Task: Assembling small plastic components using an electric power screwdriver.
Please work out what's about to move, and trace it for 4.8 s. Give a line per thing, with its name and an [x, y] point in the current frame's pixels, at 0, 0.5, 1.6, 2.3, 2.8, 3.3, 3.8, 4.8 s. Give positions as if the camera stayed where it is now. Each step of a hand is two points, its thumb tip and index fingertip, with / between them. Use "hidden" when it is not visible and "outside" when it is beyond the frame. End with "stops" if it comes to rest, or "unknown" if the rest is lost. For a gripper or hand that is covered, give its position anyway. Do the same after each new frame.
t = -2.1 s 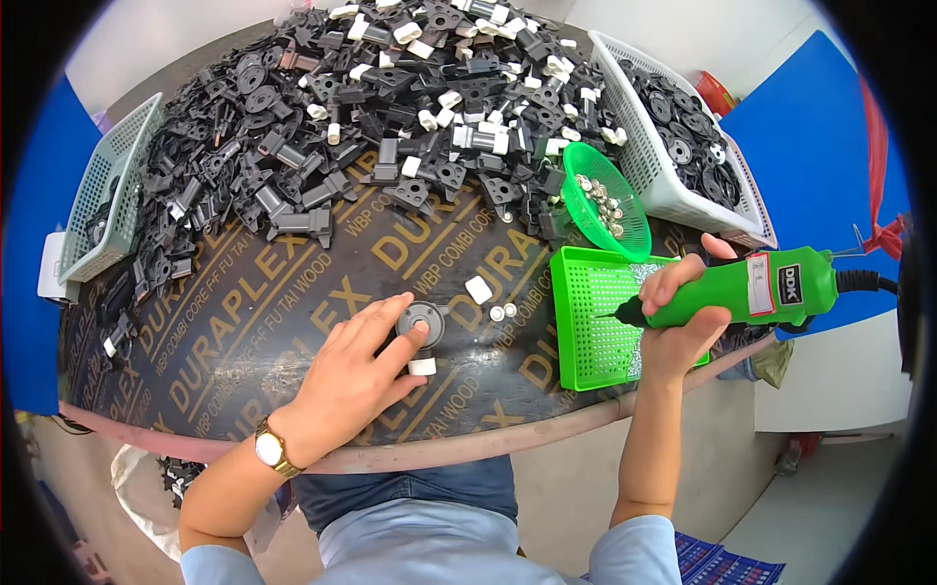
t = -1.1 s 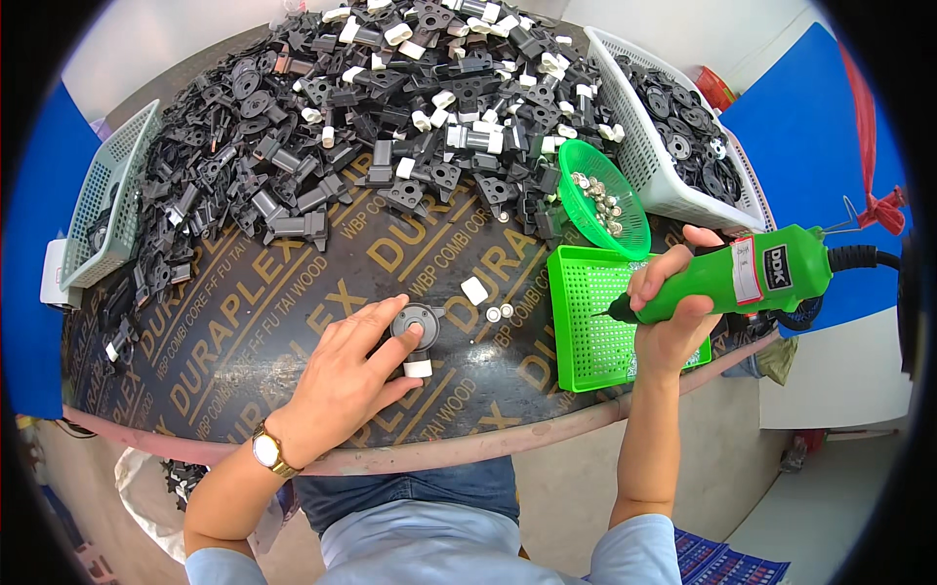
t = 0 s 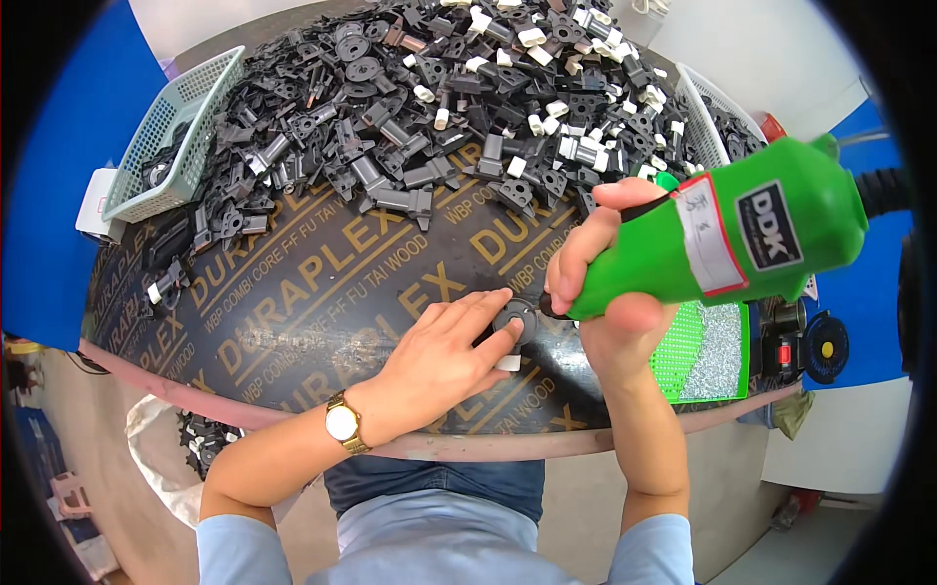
green electric screwdriver: [710, 238] [646, 178] [787, 344] [791, 323] [710, 260] [671, 198] [772, 282] [786, 346]
black disc-and-bracket assembly with white cap: [514, 326] [506, 329] [506, 330] [508, 329] [524, 328] [523, 328] [519, 329] [499, 338]
left hand: [498, 373]/[515, 328] [490, 376]/[509, 329] [488, 377]/[511, 329] [493, 377]/[516, 329] [502, 380]/[528, 331] [504, 378]/[524, 335] [499, 374]/[523, 333] [484, 366]/[492, 344]
right hand: [652, 332]/[598, 181] [498, 247]/[551, 192] [759, 329]/[767, 296] [779, 311]/[779, 282] [656, 292]/[634, 180] [503, 252]/[554, 193] [720, 302]/[708, 209] [773, 352]/[768, 299]

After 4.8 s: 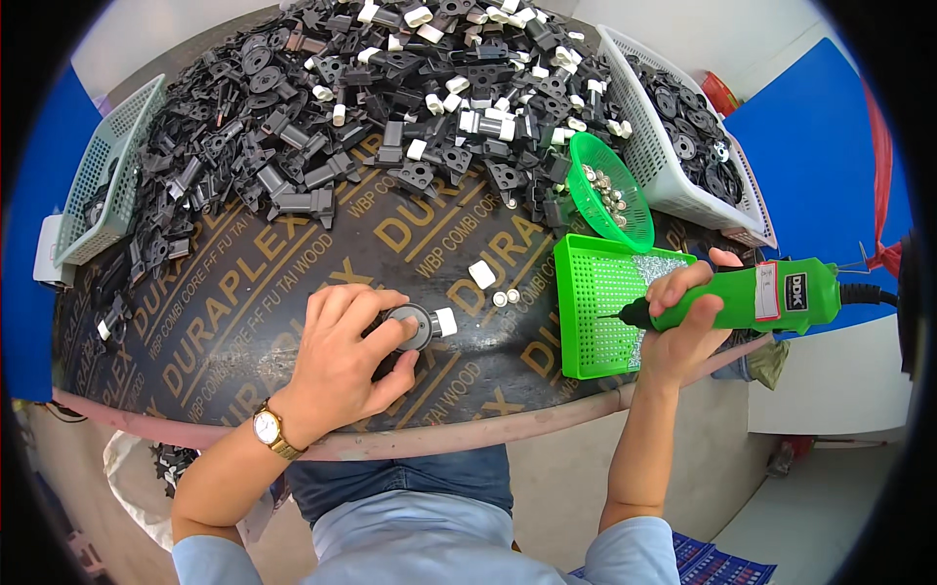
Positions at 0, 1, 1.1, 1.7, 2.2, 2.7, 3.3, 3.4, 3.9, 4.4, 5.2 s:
green electric screwdriver: [739, 297] [686, 311] [678, 305] [650, 283] [646, 278] [651, 313] [649, 311] [648, 306] [625, 264] [618, 247] [703, 274]
black disc-and-bracket assembly with white cap: [413, 326] [439, 333] [437, 333] [438, 333] [431, 330] [432, 326] [438, 325] [427, 327] [429, 329] [429, 330] [319, 383]
left hand: [403, 357]/[405, 333] [430, 369]/[431, 339] [430, 369]/[430, 340] [430, 367]/[428, 341] [434, 363]/[428, 337] [423, 353]/[422, 339] [421, 356]/[426, 339] [426, 357]/[428, 326] [432, 361]/[433, 304] [434, 363]/[433, 304] [327, 408]/[305, 369]
right hand: [721, 306]/[712, 248] [697, 390]/[644, 201] [682, 391]/[624, 198] [622, 357]/[564, 195] [605, 366]/[544, 191] [641, 441]/[559, 200] [607, 438]/[536, 205] [614, 431]/[552, 198] [561, 338]/[528, 180] [502, 333]/[500, 181] [679, 314]/[654, 201]

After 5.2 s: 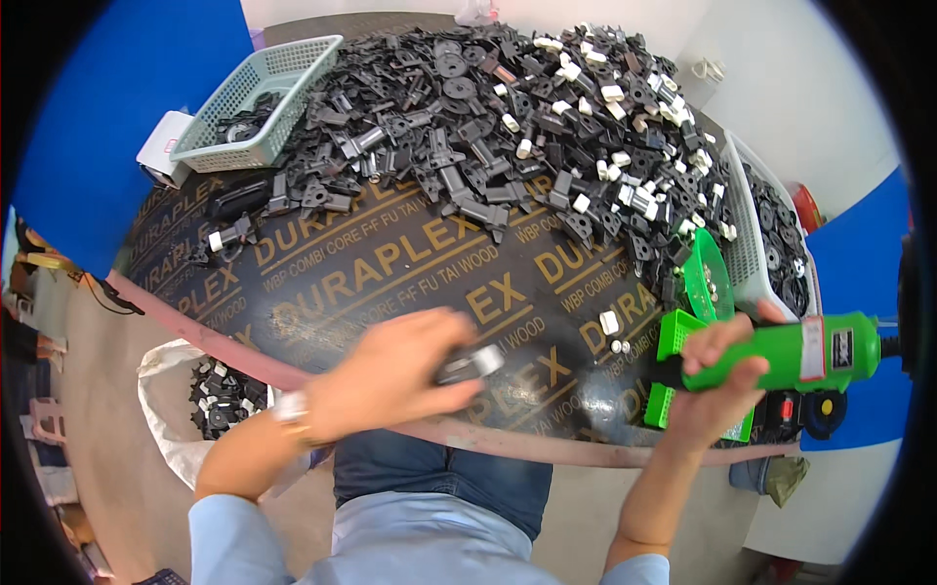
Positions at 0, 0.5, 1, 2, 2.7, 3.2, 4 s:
green electric screwdriver: [776, 354] [788, 369] [849, 391] [826, 280] stops
black triangular bracket with white cap: [577, 221] [577, 221] [586, 221] [529, 313] stops
handful of black plastic discs: hidden hidden hidden hidden hidden [785, 228] [585, 256]
left hand: [465, 391]/[456, 352] [272, 400]/[265, 368] [559, 287]/[577, 230] [487, 357]/[506, 329] [483, 365]/[502, 337] [490, 362]/[509, 335] [490, 360]/[511, 334]
right hand: [765, 367]/[758, 299] [790, 383]/[781, 319] [858, 402]/[852, 344] [757, 222]/[789, 215] [748, 227]/[769, 224] [788, 215]/[791, 207] [594, 288]/[602, 211]

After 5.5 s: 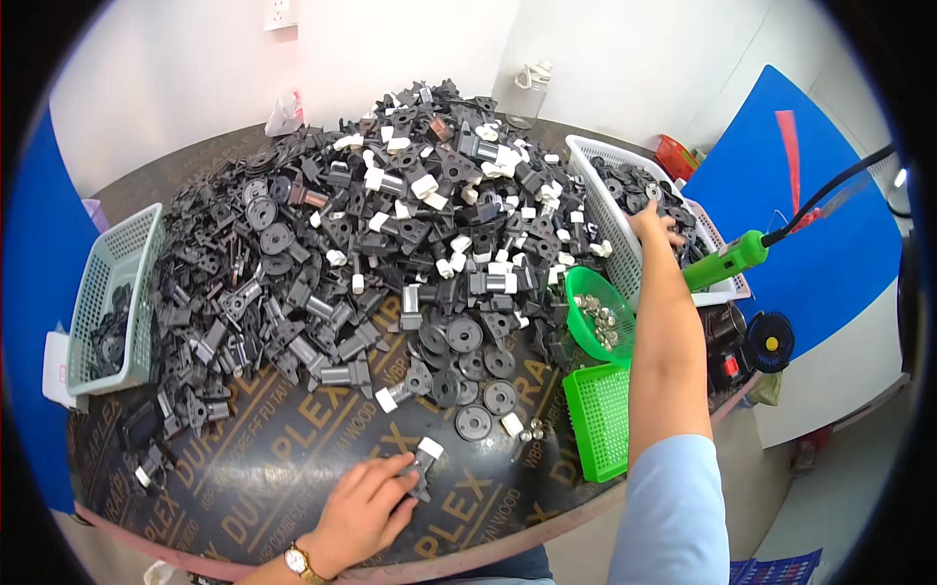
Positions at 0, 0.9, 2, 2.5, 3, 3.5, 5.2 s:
black triangular bracket with white cap: [420, 467] [422, 471] [414, 465] [399, 460] [398, 473] [401, 474] [413, 471]
handful of black plastic discs: [654, 209] [648, 210] [482, 336] [493, 348] stops
small round metal nut: hidden hidden [525, 430] [527, 430] [408, 471] stops
left hand: [409, 505]/[411, 480] [412, 510]/[415, 487] [397, 492]/[406, 471] [397, 484]/[384, 453] [403, 493]/[394, 455] [403, 496]/[395, 443] [404, 497]/[400, 478]
right hand: [616, 215]/[653, 199] [640, 218]/[645, 211] [492, 369]/[475, 309] [537, 429]/[538, 422] [430, 473]/[424, 467] [452, 483]/[414, 473] [486, 402]/[488, 384]

